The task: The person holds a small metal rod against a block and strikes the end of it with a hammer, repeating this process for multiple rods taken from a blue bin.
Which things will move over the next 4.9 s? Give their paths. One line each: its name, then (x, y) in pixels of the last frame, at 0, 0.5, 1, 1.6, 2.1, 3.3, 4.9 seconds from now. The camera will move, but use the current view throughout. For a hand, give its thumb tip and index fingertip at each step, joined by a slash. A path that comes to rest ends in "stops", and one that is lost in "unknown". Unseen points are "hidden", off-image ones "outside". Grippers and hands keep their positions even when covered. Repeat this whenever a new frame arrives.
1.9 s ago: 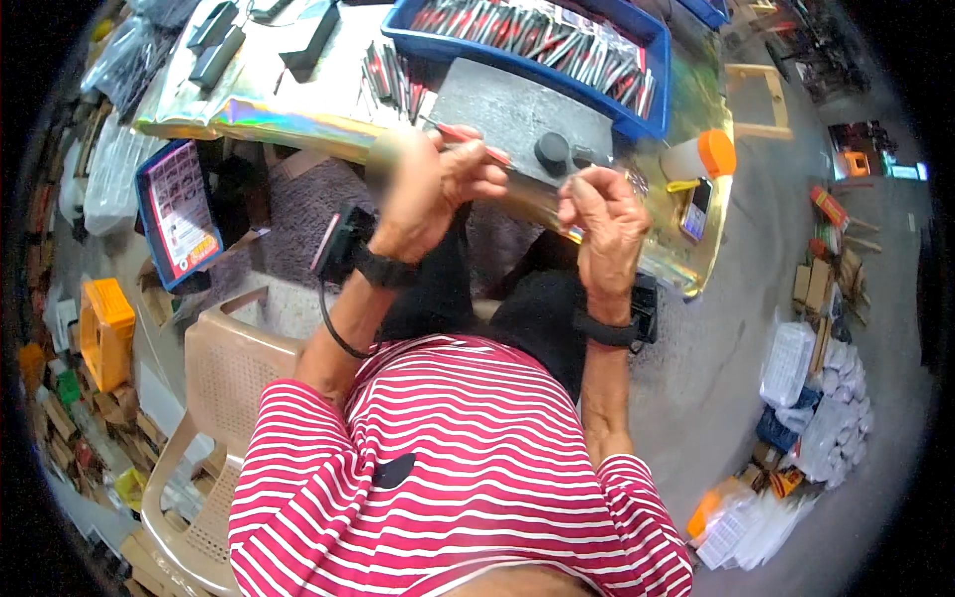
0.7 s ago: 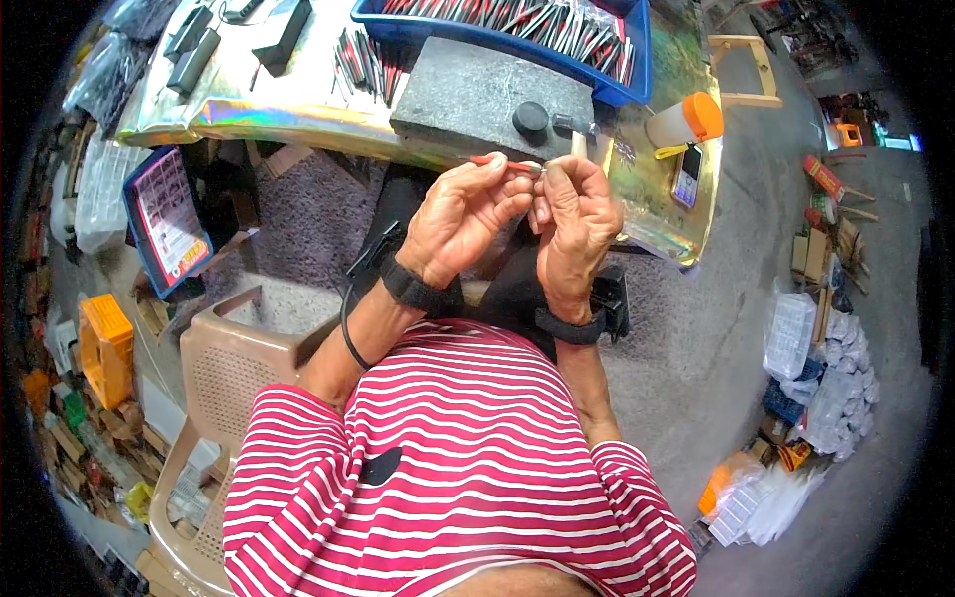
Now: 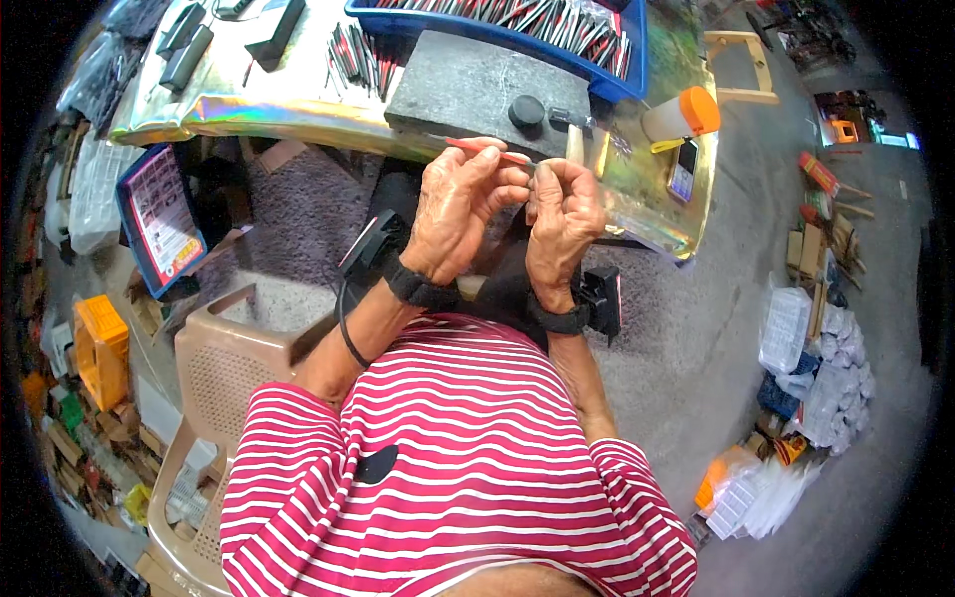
wooden-handled hammer: (575, 148) (575, 148) (575, 148) (575, 148) (575, 148) (575, 148) (632, 125)
red-sleeved metal rod: (489, 151) (478, 158) (468, 157) (475, 149) (499, 112) (517, 83) (547, 102)
left hand: (491, 147)/(504, 146) (488, 152)/(504, 154) (482, 152)/(498, 157) (501, 151)/(510, 159) (518, 126)/(519, 123) (535, 95)/(534, 96) (535, 116)/(548, 105)
right hand: (545, 169)/(543, 172) (537, 174)/(527, 170) (531, 173)/(522, 173) (532, 177)/(526, 180) (531, 155)/(517, 143) (592, 195)/(588, 187) (639, 169)/(646, 163)

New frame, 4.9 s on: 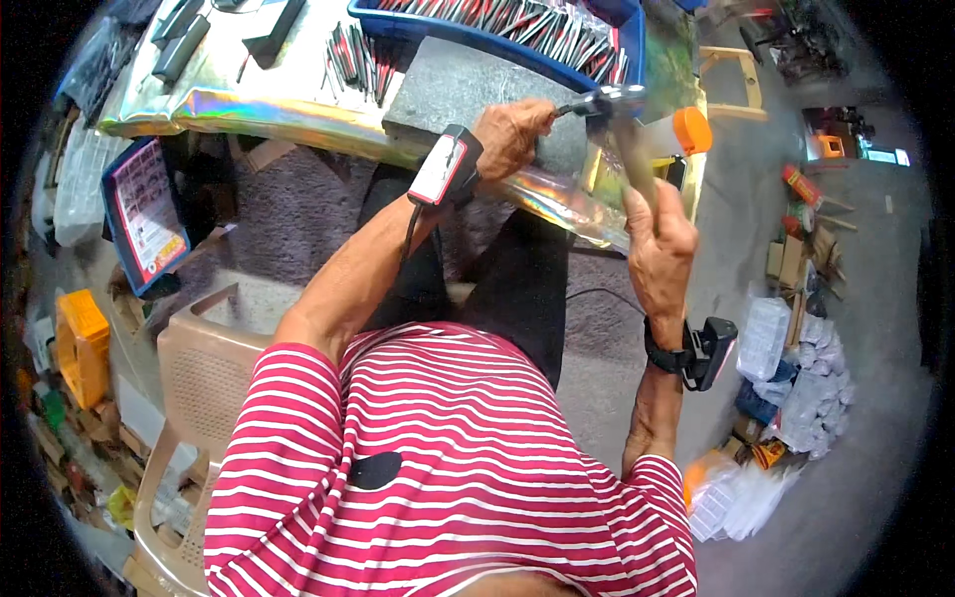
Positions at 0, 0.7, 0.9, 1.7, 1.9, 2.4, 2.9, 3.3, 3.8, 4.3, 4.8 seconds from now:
wooden-handled hammer: (631, 149) (673, 136) (690, 157) (576, 167) (580, 170) (574, 164) stops
red-sleeved metal rod: (543, 116) (546, 118) (551, 121) (539, 66) (539, 25) hidden hidden hidden hidden hidden hidden
left hand: (530, 130)/(544, 121) (537, 130)/(548, 120) (542, 128)/(549, 118) (540, 83)/(539, 68) (544, 36)/(536, 17) (538, 41)/(531, 17) (487, 33)/(479, 15) (317, 115)/(316, 104) (340, 76)/(321, 73) (329, 82)/(314, 78) (354, 107)/(361, 99)
right hand: (633, 191)/(640, 184) (664, 189)/(669, 185) (664, 193)/(667, 191) (569, 184)/(549, 197) (575, 192)/(556, 205) (616, 188)/(611, 188) (610, 180)/(613, 179) (616, 177)/(623, 181) (617, 179)/(622, 191) (621, 183)/(621, 181) (628, 163)/(627, 159)

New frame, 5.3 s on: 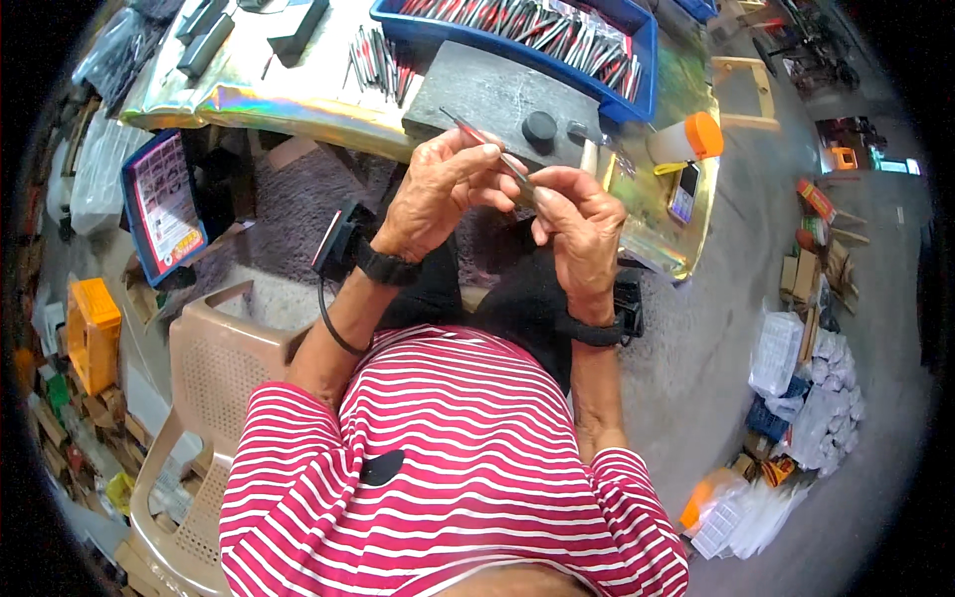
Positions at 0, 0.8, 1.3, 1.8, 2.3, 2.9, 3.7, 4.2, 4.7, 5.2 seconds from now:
red-sleeved metal rod: (486, 143) (511, 163) (507, 153) (499, 152) (504, 137) (518, 105) (526, 96) (524, 96) (532, 102) (545, 111)
left hand: (491, 145)/(501, 145) (517, 159)/(528, 167) (522, 164)/(524, 160) (522, 169)/(523, 167) (525, 152)/(529, 153) (534, 119)/(533, 120) (541, 110)/(538, 110) (538, 110)/(536, 108) (542, 115)/(538, 113) (538, 134)/(545, 119)
right hand: (544, 190)/(537, 181) (557, 199)/(555, 186) (553, 196)/(553, 185) (540, 193)/(544, 184) (545, 183)/(547, 177) (566, 180)/(566, 169) (610, 222)/(609, 219) (602, 210)/(594, 212) (580, 202)/(572, 211) (580, 200)/(568, 203)

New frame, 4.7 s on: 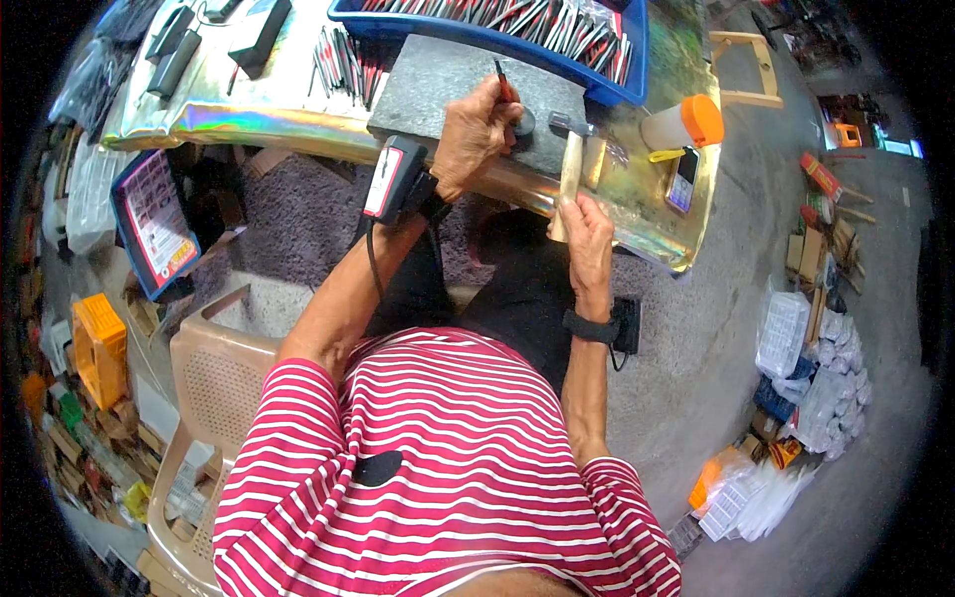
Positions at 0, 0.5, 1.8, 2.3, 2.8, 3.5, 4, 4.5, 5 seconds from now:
wooden-handled hammer: (571, 169) (567, 168) (665, 119) (729, 123) (636, 153) (563, 165) (555, 167) stops
red-sleeved metal rod: (507, 94) (523, 103) (534, 114) (537, 113) (537, 110) hidden hidden hidden hidden
left hand: (519, 107)/(515, 106) (517, 127)/(523, 111) (534, 120)/(536, 113) (532, 122)/(534, 111) (530, 122)/(534, 111) (555, 23)/(546, 11) (568, 41)/(560, 23) (570, 25)/(567, 25) (376, 77)/(376, 68)
right hand: (566, 198)/(559, 207) (566, 196)/(554, 198) (677, 181)/(691, 170) (703, 191)/(705, 185) (630, 189)/(629, 193) (561, 193)/(543, 214) (598, 209)/(588, 212) (604, 184)/(599, 179) (613, 168)/(615, 168)

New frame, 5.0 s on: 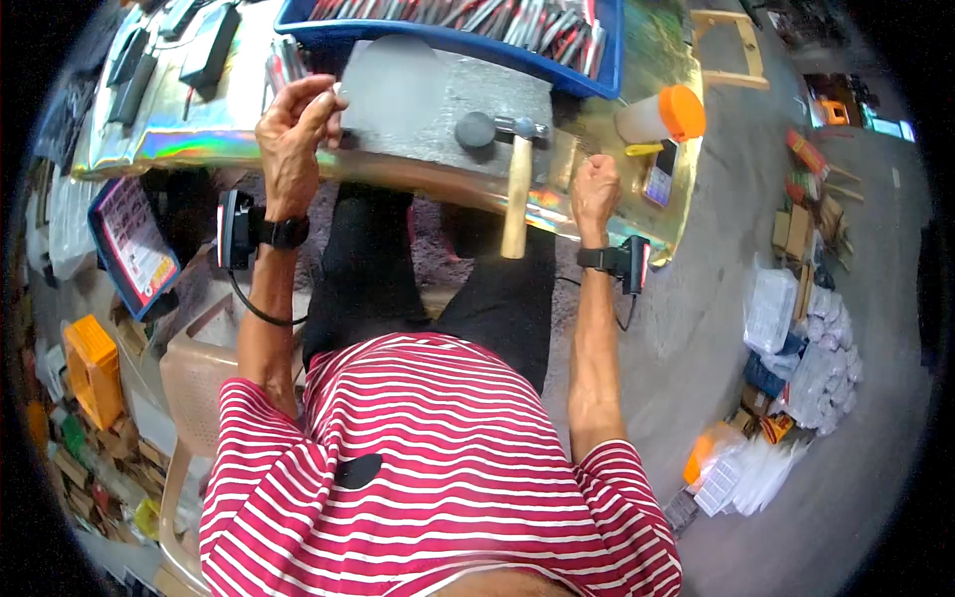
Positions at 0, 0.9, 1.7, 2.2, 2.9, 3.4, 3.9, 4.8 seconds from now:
red-sleeved metal rod: hidden hidden hidden (264, 123) (436, 213) (446, 218) (444, 215) (418, 200)
left hand: (328, 92)/(330, 80) (276, 91)/(270, 83) (264, 102)/(256, 99) (285, 129)/(293, 122) (445, 222)/(456, 211) (449, 223)/(460, 206) (446, 217)/(456, 199) (444, 220)/(455, 210)
right hand: (589, 164)/(592, 164) (603, 161)/(606, 179) (604, 172)/(607, 167) (575, 194)/(573, 190) (513, 231)/(506, 226) (517, 235)/(511, 230) (501, 231)/(501, 234) (490, 224)/(487, 227)

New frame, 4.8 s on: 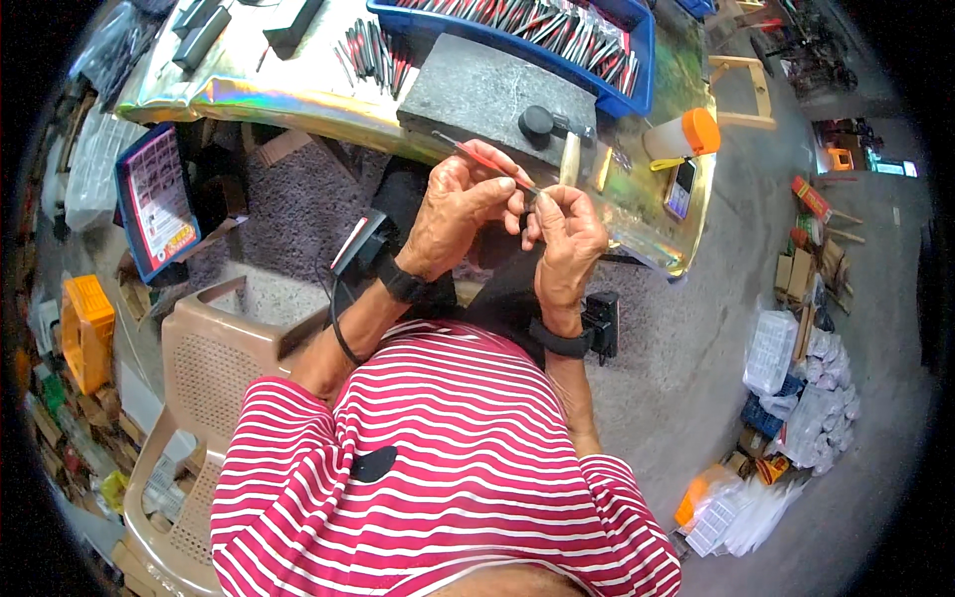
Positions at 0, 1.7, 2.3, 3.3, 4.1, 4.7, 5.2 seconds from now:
red-sleeved metal rod: (486, 163) (482, 163) (477, 163) (476, 165) (472, 167) stops
left hand: (512, 177)/(519, 174) (508, 180)/(514, 176) (501, 178)/(504, 169) (499, 182)/(506, 175) (494, 183)/(500, 175) (493, 182)/(497, 177) (487, 182)/(492, 178)
right hand: (546, 193)/(541, 197) (530, 199)/(531, 206) (523, 197)/(523, 202) (521, 200)/(521, 206) (515, 200)/(518, 205) (512, 199)/(513, 207) (505, 201)/(502, 207)

